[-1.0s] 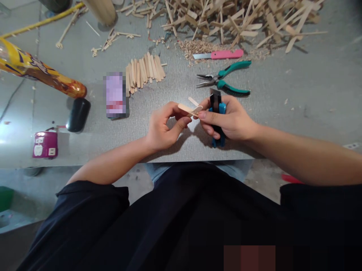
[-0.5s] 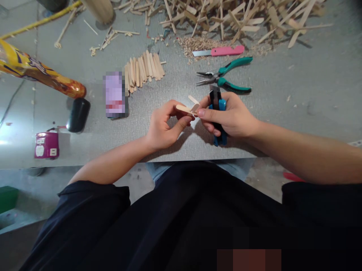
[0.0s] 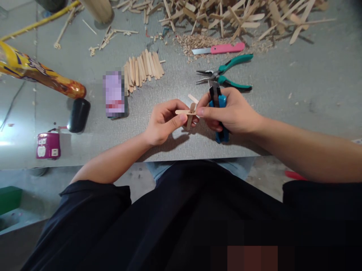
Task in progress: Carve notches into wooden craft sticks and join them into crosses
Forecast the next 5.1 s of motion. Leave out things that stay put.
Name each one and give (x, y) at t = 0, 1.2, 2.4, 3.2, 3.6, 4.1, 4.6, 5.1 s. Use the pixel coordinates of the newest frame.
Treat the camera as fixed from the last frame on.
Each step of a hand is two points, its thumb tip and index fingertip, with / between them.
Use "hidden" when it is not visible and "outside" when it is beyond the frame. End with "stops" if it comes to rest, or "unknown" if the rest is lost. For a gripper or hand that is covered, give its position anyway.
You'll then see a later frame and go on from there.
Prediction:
blue and black utility knife: (219, 113) (221, 101) (220, 104) (220, 100) (224, 95) (218, 100) stops
wooden craft stick with slotted end: (187, 112) (195, 108) (187, 93) (185, 91) (182, 87) (186, 87) (186, 86) (187, 89)
notched wooden craft stick: (190, 117) (193, 113) (188, 108) (188, 107) (185, 99) (188, 104) stops
left hand: (189, 116)/(188, 119) (197, 111)/(189, 115) (195, 113)/(186, 112) (197, 111)/(179, 111) (192, 105)/(179, 106) (196, 107)/(182, 109) (192, 107)/(180, 109) (195, 109)/(183, 110)
right hand: (188, 112)/(202, 116) (190, 97)/(205, 98) (191, 112)/(201, 110) (192, 109)/(206, 100) (200, 100)/(210, 105) (198, 107)/(202, 102) (190, 108)/(204, 108) (192, 112)/(204, 110)

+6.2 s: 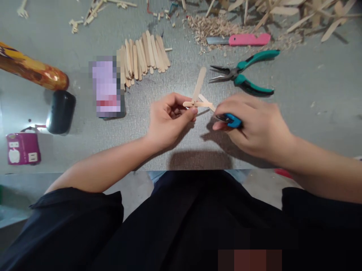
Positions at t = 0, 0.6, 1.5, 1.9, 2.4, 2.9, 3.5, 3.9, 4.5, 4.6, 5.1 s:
blue and black utility knife: (232, 120) (220, 120) (217, 119) (216, 120) (218, 119) (219, 120) (219, 122) (221, 115) stops
wooden craft stick with slotted end: (199, 85) (204, 92) (201, 92) (201, 93) (200, 91) (198, 96) (197, 96) (200, 88) (200, 92) (201, 89) (203, 90)
notched wooden craft stick: (197, 105) (200, 109) (198, 107) (198, 107) (199, 107) (200, 110) (201, 112) (200, 107) stops
left hand: (206, 106)/(191, 108) (207, 118)/(198, 116) (206, 119)/(195, 116) (206, 120)/(196, 114) (205, 112)/(192, 114) (210, 118)/(192, 120) (211, 121)/(187, 121) (210, 112)/(186, 115) (210, 117)/(186, 118) (210, 112)/(186, 115) (213, 111)/(189, 116)
right hand: (211, 123)/(212, 121) (209, 122)/(213, 119) (206, 126)/(211, 119) (207, 123)/(208, 121) (206, 122)/(212, 125) (205, 122)/(220, 130) (203, 125)/(214, 131) (207, 123)/(235, 125) (202, 121)/(231, 126) (202, 121)/(233, 125) (203, 121)/(237, 126)

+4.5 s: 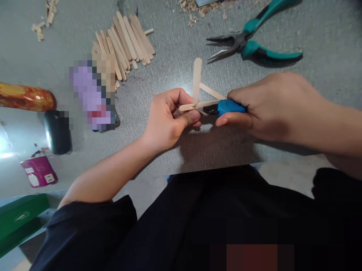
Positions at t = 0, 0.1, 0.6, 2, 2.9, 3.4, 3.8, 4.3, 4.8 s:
blue and black utility knife: (227, 108) (229, 105) (230, 105) (233, 105) (232, 107) (229, 111) (257, 90) (249, 91) (242, 93)
wooden craft stick with slotted end: (197, 81) (197, 78) (200, 79) (198, 79) (203, 84) (201, 88) (193, 74) (188, 71) (195, 74)
notched wooden craft stick: (200, 105) (200, 103) (202, 104) (201, 105) (203, 109) (201, 112) (203, 101) (210, 96) (217, 92)
left hand: (215, 113)/(186, 116) (214, 108)/(186, 113) (218, 107)/(189, 114) (213, 110)/(187, 117) (213, 118)/(189, 119) (221, 120)/(191, 122) (212, 102)/(183, 108) (208, 97)/(182, 105) (212, 102)/(194, 105)
right hand: (206, 116)/(243, 114) (206, 117)/(246, 113) (208, 115)/(251, 113) (226, 120)/(263, 111) (220, 119)/(256, 112) (206, 125)/(247, 116) (217, 105)/(256, 97) unknown

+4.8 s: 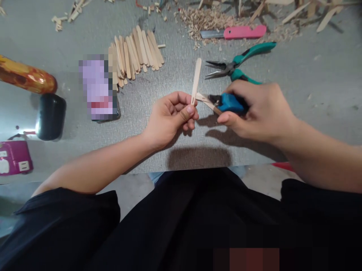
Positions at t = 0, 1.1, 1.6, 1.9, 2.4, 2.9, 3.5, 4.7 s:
blue and black utility knife: (229, 103) (221, 119) (219, 124) (220, 119) (221, 115) (221, 114) (221, 119) (220, 117)
wooden craft stick with slotted end: (196, 81) (200, 97) (200, 104) (200, 92) (201, 89) (199, 88) (198, 98) (198, 92)
left hand: (208, 103)/(192, 108) (215, 122)/(186, 121) (215, 129)/(188, 129) (216, 117)/(189, 118) (215, 111)/(188, 116) (216, 112)/(184, 116) (210, 125)/(185, 121) (211, 118)/(186, 118)
right hand: (208, 114)/(226, 106) (209, 127)/(222, 125) (208, 134)/(229, 129) (209, 128)/(222, 126) (209, 120)/(229, 123) (207, 120)/(237, 119) (213, 125)/(226, 127) (209, 122)/(220, 121)

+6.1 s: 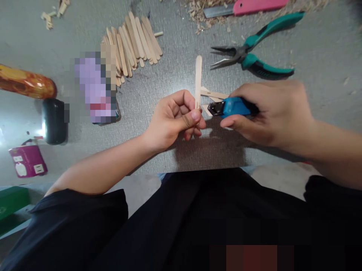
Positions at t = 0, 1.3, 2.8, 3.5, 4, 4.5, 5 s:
blue and black utility knife: (233, 107) (225, 126) (231, 113) (231, 117) (227, 119) (239, 104) (231, 111)
wooden craft stick with slotted end: (199, 83) (203, 105) (205, 86) (204, 94) (200, 97) (197, 88) (204, 85)
left hand: (218, 113)/(189, 115) (219, 140)/(188, 131) (218, 115)/(190, 115) (221, 124)/(188, 122) (224, 125)/(188, 123) (218, 112)/(187, 117) (217, 112)/(191, 115)
right hand: (217, 119)/(224, 110) (217, 141)/(233, 130) (216, 126)/(237, 121) (217, 128)/(237, 125) (214, 129)/(233, 126) (215, 121)/(230, 108) (216, 123)/(239, 119)

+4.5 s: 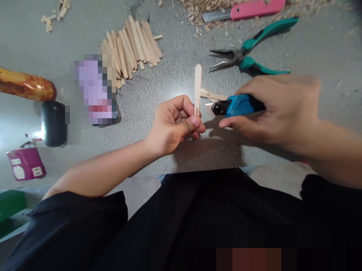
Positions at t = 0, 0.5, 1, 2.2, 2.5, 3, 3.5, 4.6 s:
blue and black utility knife: (238, 105) (230, 112) (230, 121) (245, 118) (232, 104) (223, 123) (233, 107) (228, 122)
wooden craft stick with slotted end: (197, 90) (204, 87) (208, 101) (204, 84) (212, 93) (188, 90) (205, 103) (213, 116)
left hand: (218, 114)/(188, 118) (217, 114)/(191, 116) (209, 131)/(195, 130) (203, 112)/(195, 113) (211, 119)/(200, 118) (209, 109)/(196, 122) (212, 110)/(193, 126) (212, 130)/(199, 147)
right hand: (215, 122)/(229, 109) (216, 124)/(238, 120) (212, 138)/(244, 127) (225, 109)/(219, 99) (215, 102)/(210, 86) (201, 130)/(214, 124) (215, 130)/(245, 110) (209, 142)/(233, 125)

